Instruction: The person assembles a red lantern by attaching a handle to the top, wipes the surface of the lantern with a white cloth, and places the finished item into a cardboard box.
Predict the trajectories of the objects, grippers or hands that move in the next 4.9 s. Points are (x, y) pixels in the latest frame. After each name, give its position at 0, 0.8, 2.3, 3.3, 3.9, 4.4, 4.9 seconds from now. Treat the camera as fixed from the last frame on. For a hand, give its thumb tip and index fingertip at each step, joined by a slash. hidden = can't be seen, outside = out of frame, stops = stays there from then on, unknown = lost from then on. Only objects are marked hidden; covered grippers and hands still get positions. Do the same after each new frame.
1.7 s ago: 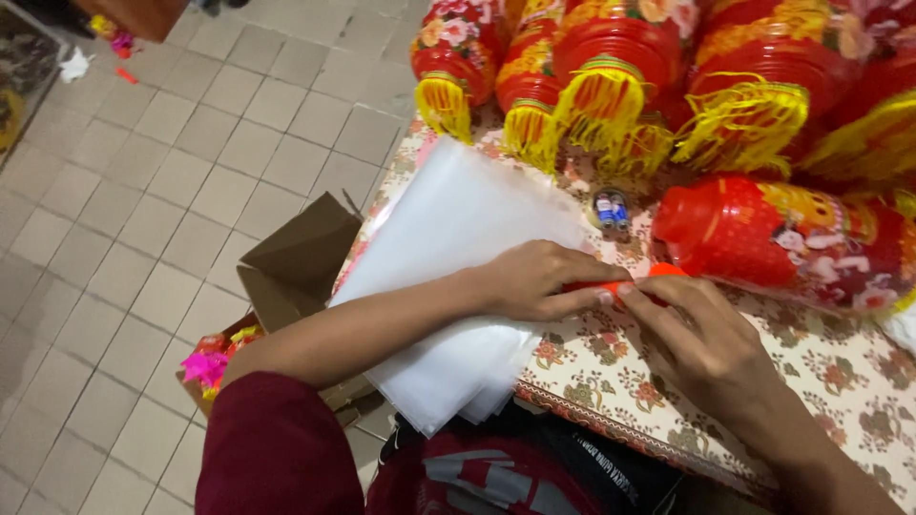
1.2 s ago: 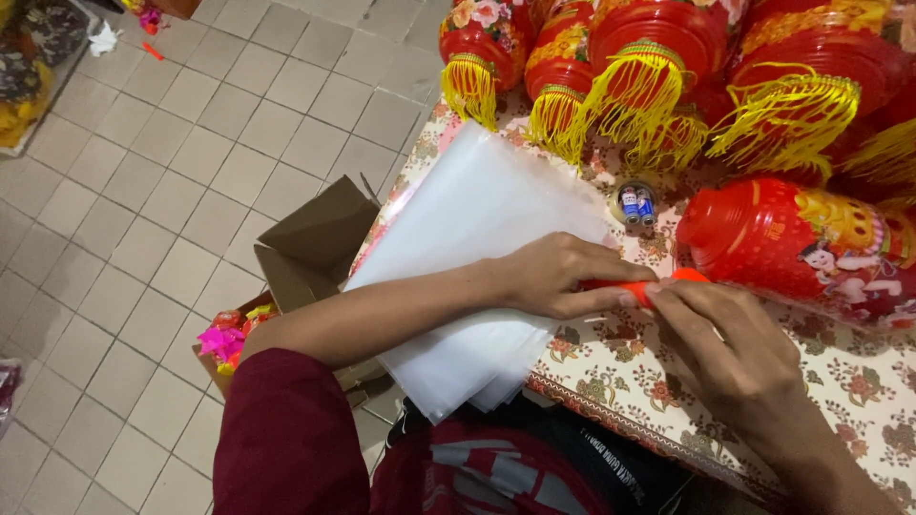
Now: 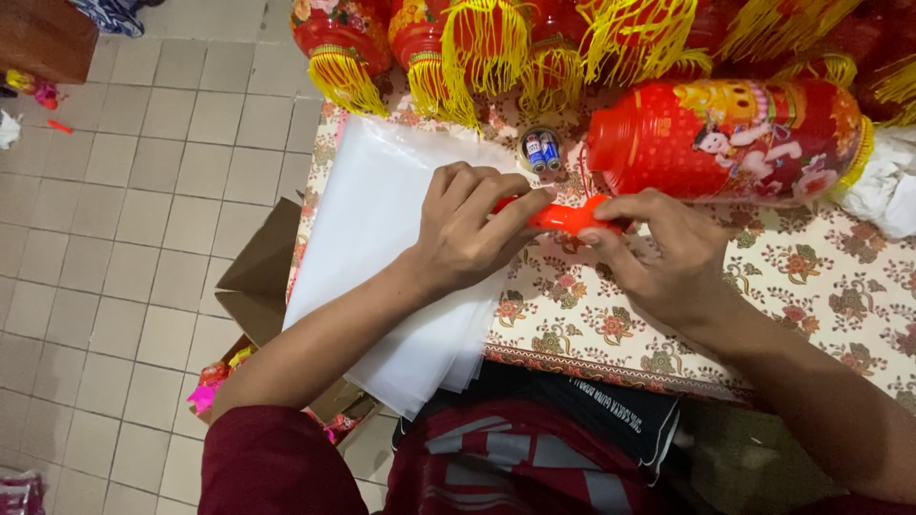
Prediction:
red printed lantern with yellow tassel: (727, 140) (727, 140) (727, 140) (727, 140) (688, 137) (666, 151) (606, 180)
red plastic lantern handle: (551, 216) (560, 191) (553, 240) (523, 240) (542, 221) (492, 146) (505, 144)
left hand: (554, 223)/(552, 192) (551, 200)/(533, 168) (515, 211)/(541, 221) (539, 233)/(546, 234) (555, 218)/(548, 182) (484, 164)/(517, 147) (553, 220)/(547, 123)
right hand: (590, 228)/(599, 213) (587, 205)/(598, 181) (601, 253)/(592, 233) (595, 248)/(588, 262) (674, 193)/(659, 116) (641, 249)/(669, 87) (809, 162)/(710, 115)

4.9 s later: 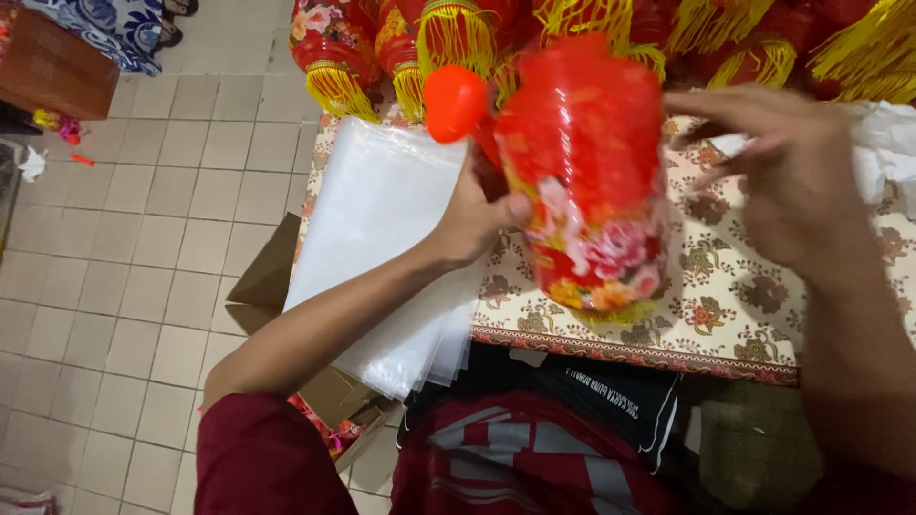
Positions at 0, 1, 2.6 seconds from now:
red printed lantern with yellow tassel: (590, 179) (540, 198) (543, 211)
red plastic lantern handle: (488, 143) (460, 153) hidden
white cloth: (876, 150) (735, 210) (576, 263)
left hand: (533, 207)/(527, 125) (473, 203)/(490, 124) (473, 226)/(492, 160)
right hand: (747, 139)/(670, 110) (725, 251)/(760, 214) (517, 306)/(499, 325)

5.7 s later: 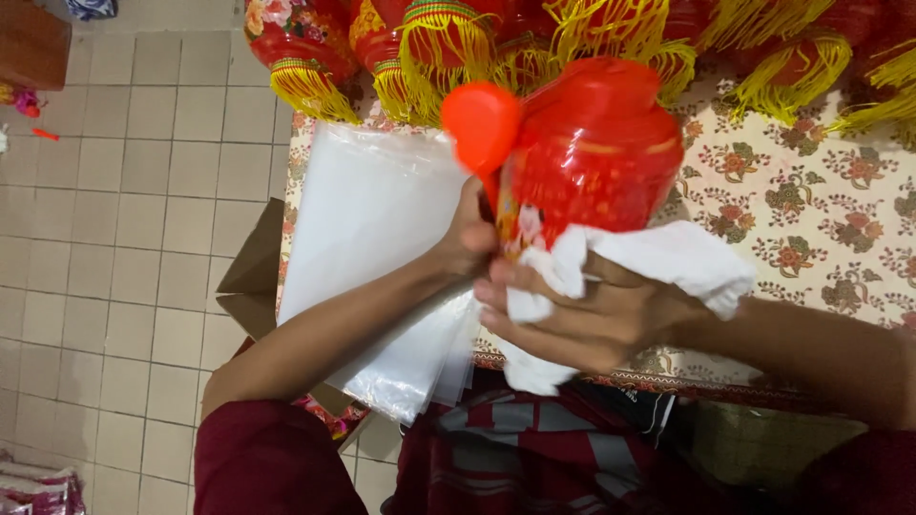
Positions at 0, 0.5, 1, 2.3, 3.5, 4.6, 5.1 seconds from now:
red printed lantern with yellow tassel: (587, 179) (584, 195) (572, 138) (542, 259) (599, 190) (604, 164) (617, 168)
red plastic lantern handle: (491, 189) (500, 229) hidden (497, 193) (504, 193) (517, 175) (474, 157)
white cloth: (630, 272) (609, 272) (622, 215) (606, 210) (563, 267) (583, 214) (770, 144)
left hand: (497, 220)/(561, 178) (516, 238)/(508, 236) (506, 264)/(544, 197) (523, 189)/(532, 195) (520, 212)/(563, 185) (535, 204)/(555, 205) (503, 179)/(550, 140)
right hand: (515, 304)/(493, 316) (526, 308)/(488, 306) (515, 319)/(478, 295) (561, 275)/(535, 252) (545, 338)/(527, 324) (551, 282)/(536, 267) (664, 259)/(612, 224)

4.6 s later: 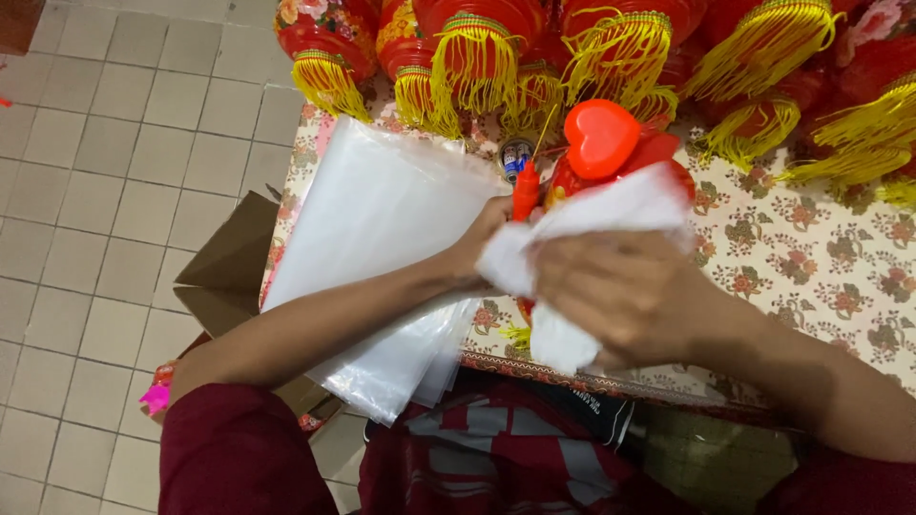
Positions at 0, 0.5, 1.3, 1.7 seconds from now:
red printed lantern with yellow tassel: (608, 193) (617, 198) (633, 230) (573, 201)
red plastic lantern handle: (525, 195) (498, 171) (482, 221) (401, 234)
white cloth: (587, 236) (743, 195) (791, 183) (701, 250)
left hand: (540, 223)/(557, 226) (528, 193)/(567, 165) (555, 267)/(563, 159) (435, 252)/(449, 169)
right hand: (551, 296)/(539, 281) (647, 288)/(598, 252) (627, 293)/(622, 264) (622, 294)/(618, 287)

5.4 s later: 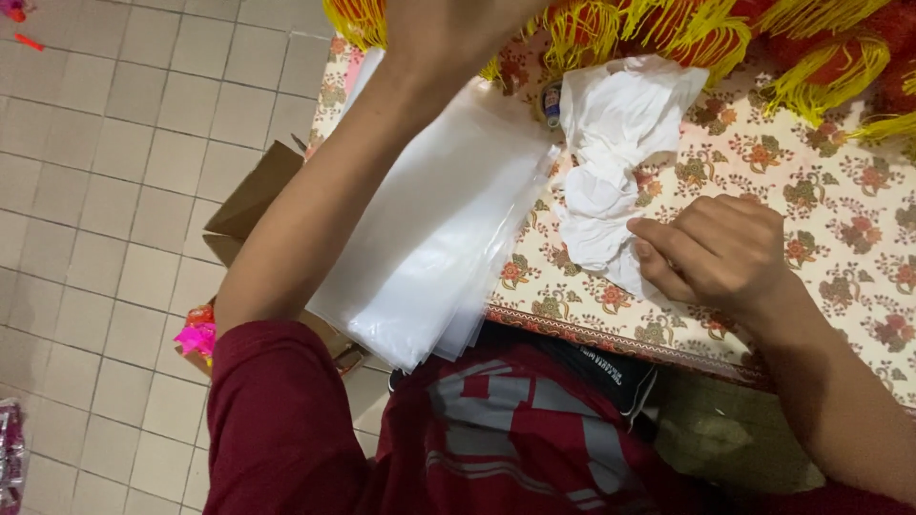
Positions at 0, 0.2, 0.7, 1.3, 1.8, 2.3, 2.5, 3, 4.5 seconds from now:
red printed lantern with yellow tassel: hidden hidden (177, 16) (489, 88) (483, 103) (492, 163) (486, 201) (543, 167) (370, 195)
red plastic lantern handle: hidden hidden hidden (666, 319) (772, 290) (778, 304) (774, 311) hidden (608, 211)
right hand: (641, 236)/(642, 234) (645, 234)/(644, 231) (656, 211)/(672, 162) (788, 180)/(684, 171) (692, 179)/(674, 152) (671, 214)/(662, 183) (668, 238)/(663, 186) (678, 222)/(690, 166) (618, 232)/(610, 193)

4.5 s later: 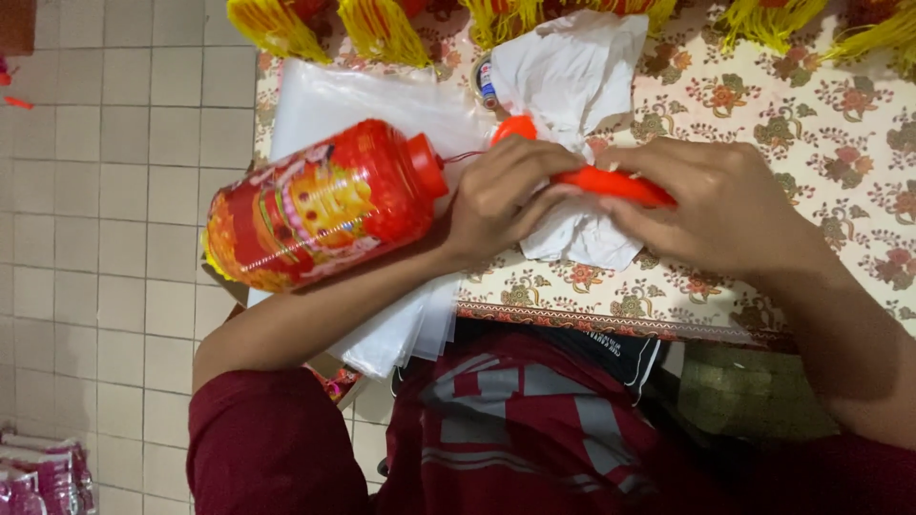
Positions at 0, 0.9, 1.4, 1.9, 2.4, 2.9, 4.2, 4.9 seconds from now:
red plastic lantern handle: (594, 180) (591, 176) (592, 178) (586, 180) (585, 174) (580, 171) (555, 183) (527, 220)
red plastic handle end cap: (644, 192) (649, 178) (654, 186) (664, 185) (654, 178) (662, 174) (669, 149) hidden
left hand: (579, 189)/(579, 164) (587, 203)/(576, 158) (573, 195)/(571, 154) (563, 187)/(568, 168) (566, 184)/(572, 158) (564, 179)/(571, 153) (559, 191)/(561, 172) (543, 254)/(543, 211)
right hand: (609, 202)/(595, 159) (617, 199)/(638, 157) (634, 191)/(639, 155) (608, 204)/(630, 167) (616, 183)/(629, 165) (620, 183)/(634, 165) (662, 160)/(661, 163) (587, 160)/(567, 129)

